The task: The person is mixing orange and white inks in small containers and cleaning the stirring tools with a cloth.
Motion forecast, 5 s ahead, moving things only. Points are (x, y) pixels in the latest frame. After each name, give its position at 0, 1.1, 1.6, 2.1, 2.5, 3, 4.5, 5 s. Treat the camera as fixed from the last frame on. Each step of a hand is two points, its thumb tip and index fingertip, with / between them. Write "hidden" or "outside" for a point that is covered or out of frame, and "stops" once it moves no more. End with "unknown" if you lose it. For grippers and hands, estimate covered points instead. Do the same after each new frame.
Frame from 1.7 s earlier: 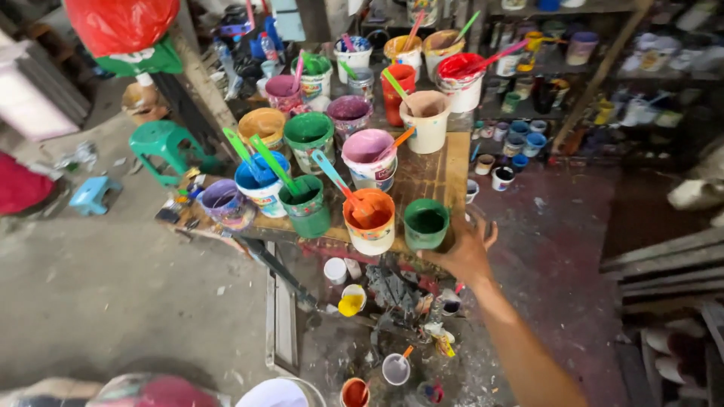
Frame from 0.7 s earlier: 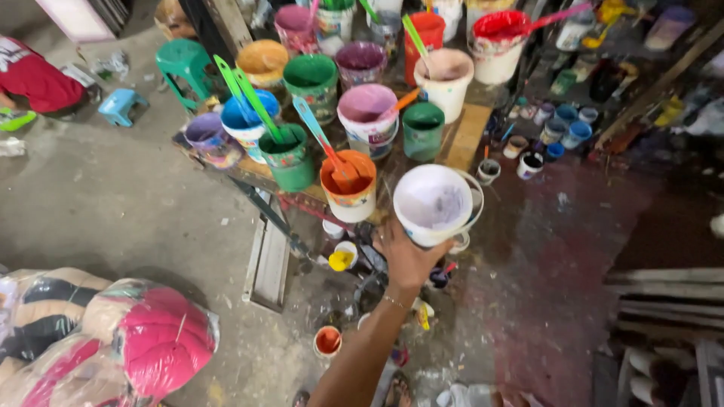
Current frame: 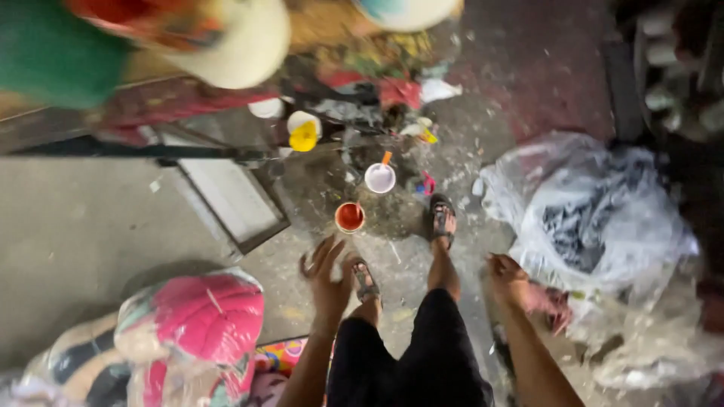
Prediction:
light gray cloth scrap: hidden (499, 276) (410, 226) (398, 228) (397, 226) (387, 220) (360, 228) (358, 228)
left hand: (353, 258)/(345, 243) (364, 207)/(367, 202) (357, 208)/(355, 204) (352, 212)/(354, 210) (349, 221)/(350, 218) (352, 224)/(353, 221) stops
right hand: (485, 260)/(487, 265) (518, 270)/(520, 270) (408, 231)/(415, 229) (398, 225)/(403, 225) (398, 223)/(399, 219) (389, 222)/(389, 218) (359, 223)/(356, 222) (357, 223)/(354, 223)

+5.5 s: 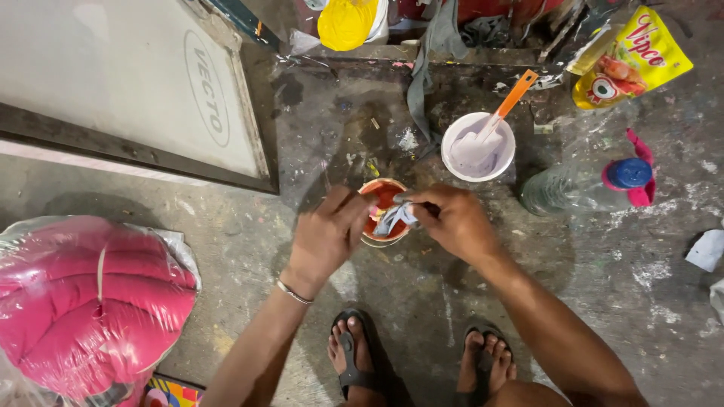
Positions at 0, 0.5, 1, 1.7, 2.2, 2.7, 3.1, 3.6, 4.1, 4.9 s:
light gray cloth scrap: (395, 216) (420, 220) (388, 208) (383, 211) (384, 209) (383, 210) (402, 218) (393, 218) (378, 221) (392, 211)
left hand: (368, 207)/(369, 206) (358, 202)/(364, 199) (379, 208)/(377, 204) (376, 209)/(377, 208) (376, 211)/(376, 209) (369, 217)/(368, 217) (364, 209)/(358, 209) (369, 212)/(366, 211) (375, 221)/(371, 220) (371, 205)/(364, 204)
right hand: (413, 211)/(407, 206) (433, 220)/(426, 207) (394, 211)/(393, 203) (382, 213)/(380, 214) (385, 220)/(385, 218) (385, 226)/(383, 223) (412, 217)/(411, 214) (401, 219)/(400, 216) (381, 214)/(377, 210) (401, 212)/(397, 209)

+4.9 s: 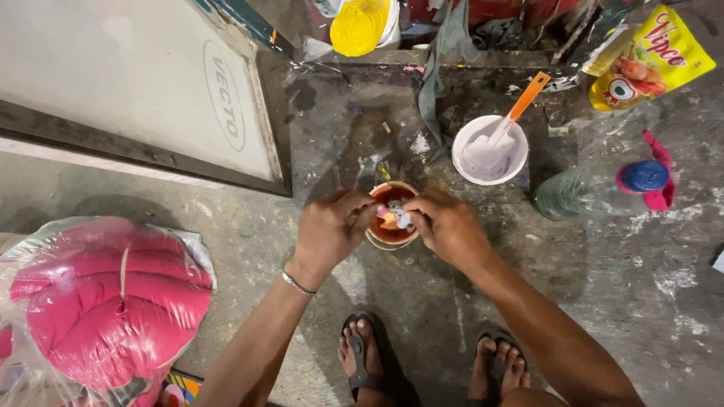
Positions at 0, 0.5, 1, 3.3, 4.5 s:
pink-handled spatula: (385, 214) (386, 210) (383, 217) (383, 189) (379, 188)
light gray cloth scrap: (402, 215) (390, 221) (433, 223) hidden hidden
clear bottle with blue cap and pink handle: (598, 189) (598, 189) (598, 189) (598, 189) (497, 323)
blue-gray cloth scrap: hidden hidden hidden outside (579, 279)
left hand: (379, 209)/(373, 208) (385, 206)/(380, 210) (372, 206)/(365, 209) (347, 211)/(334, 184) (561, 320)/(520, 309)
right hand: (410, 216)/(406, 213) (391, 213)/(391, 213) (442, 211)/(439, 202) outside (578, 274)/(568, 270)

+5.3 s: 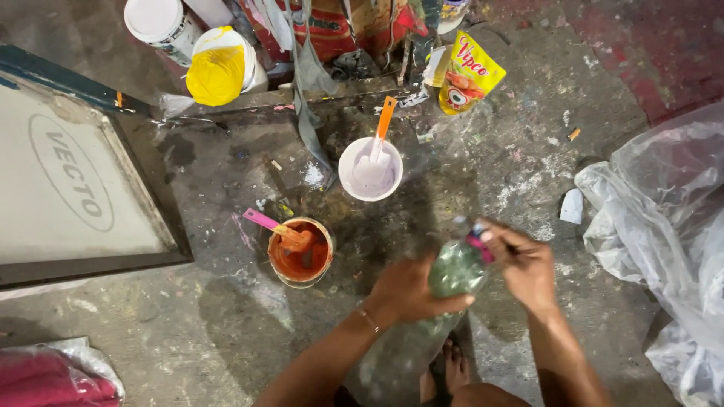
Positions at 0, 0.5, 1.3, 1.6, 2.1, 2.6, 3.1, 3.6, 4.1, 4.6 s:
pink-handled spatula: (275, 227) (275, 227) (275, 227) (275, 235) (282, 258) stops
clear bottle with blue cap and pink handle: (436, 300) (471, 195) (472, 177) stops
blue-gray cloth scrap: (480, 232) (530, 173) (496, 264) (406, 262) (323, 260) (307, 263) (293, 265) (293, 261) (308, 245) (299, 252)
left hand: (470, 300)/(450, 260) (483, 223)/(464, 178) (266, 222)/(257, 210) (262, 219)/(263, 219) (262, 240)/(267, 251) (271, 240)/(274, 249) (266, 243)/(271, 249) (276, 256)/(281, 249) (264, 263)/(266, 258) (269, 276)/(270, 256)
right hand: (488, 239)/(484, 226) (552, 179)/(550, 161) (485, 257)/(475, 242) (416, 269)/(402, 236) (327, 252)/(308, 243) (281, 253)/(280, 253) (297, 261)/(292, 257) (296, 251)/(288, 242) (316, 235)/(310, 229) (308, 244)/(296, 237)

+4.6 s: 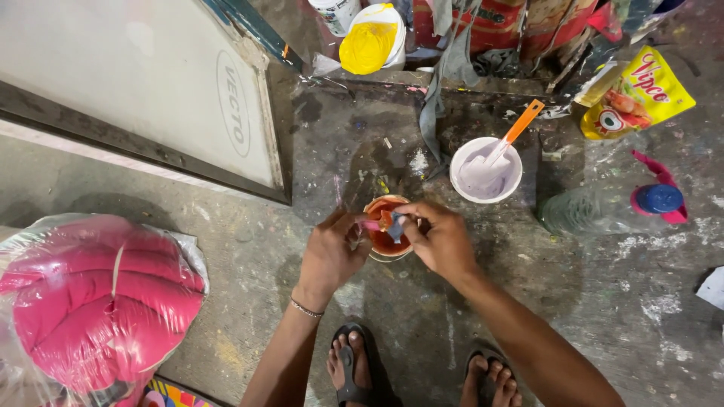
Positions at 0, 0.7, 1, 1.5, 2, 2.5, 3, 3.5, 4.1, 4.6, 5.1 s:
blue-gray cloth scrap: (397, 226) (384, 230) (384, 228) (379, 225) (380, 215) (379, 215) (383, 221) (381, 230) (411, 215) (416, 217) (387, 217)
left hand: (366, 238)/(373, 221) (367, 234)/(374, 218) (365, 234)/(372, 219) (366, 228)/(368, 215) (369, 226)/(370, 215) (369, 228)/(371, 217) (368, 224)/(371, 212) (362, 226)/(370, 214) (361, 222)/(371, 209) (376, 215)/(368, 220) (377, 221)/(374, 218)
right hand: (407, 222)/(399, 212) (382, 222)/(381, 218) (382, 221)/(382, 219) (382, 222)/(380, 219) (379, 222)/(385, 217) (379, 222)/(383, 216) (386, 221)/(388, 218) (387, 227)/(384, 222) (423, 214)/(419, 208) (426, 209)/(419, 203) (388, 222)/(390, 211)

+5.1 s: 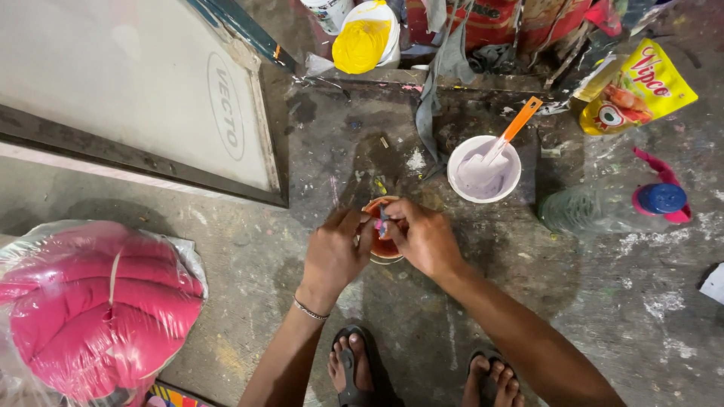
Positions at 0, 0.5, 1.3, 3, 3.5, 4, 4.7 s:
blue-gray cloth scrap: (385, 219) (384, 231) (398, 63) hidden hidden hidden hidden
dark gray cloth scrap: hidden hidden hidden hidden outside outside (466, 261)
right hand: (386, 224)/(388, 214) (386, 227)/(382, 221) (426, 41)/(417, 65) outside outside outside (472, 248)/(458, 258)

